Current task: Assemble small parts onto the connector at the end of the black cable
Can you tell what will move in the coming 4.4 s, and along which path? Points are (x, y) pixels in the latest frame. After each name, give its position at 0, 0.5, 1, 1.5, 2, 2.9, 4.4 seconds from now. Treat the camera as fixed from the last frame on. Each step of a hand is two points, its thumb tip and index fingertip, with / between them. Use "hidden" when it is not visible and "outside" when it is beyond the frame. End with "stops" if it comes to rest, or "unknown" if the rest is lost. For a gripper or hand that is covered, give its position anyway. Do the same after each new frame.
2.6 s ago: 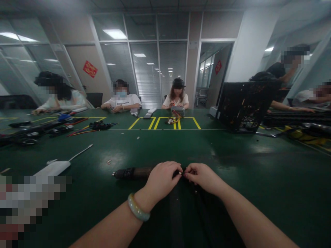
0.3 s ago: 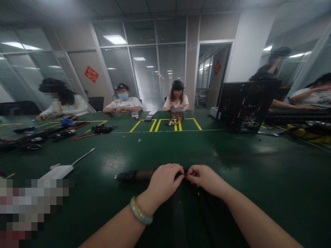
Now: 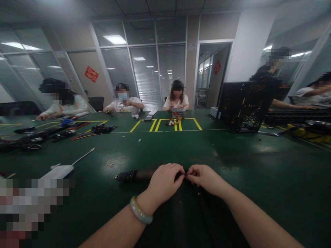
black cable with metal-tipped connector: (184, 174) (184, 174) (184, 175) (182, 174) (182, 173) (184, 173) (197, 236)
left hand: (182, 177)/(183, 175) (183, 177)/(184, 175) (182, 176)/(183, 175) (182, 177)/(184, 175) (182, 176)/(184, 174) (184, 176)/(184, 175) (196, 246)/(194, 238)
right hand: (188, 178)/(187, 179) (188, 178)/(187, 179) (188, 178)/(187, 179) (188, 178)/(187, 179) (188, 178)/(188, 180) (188, 178)/(188, 179) (204, 243)/outside

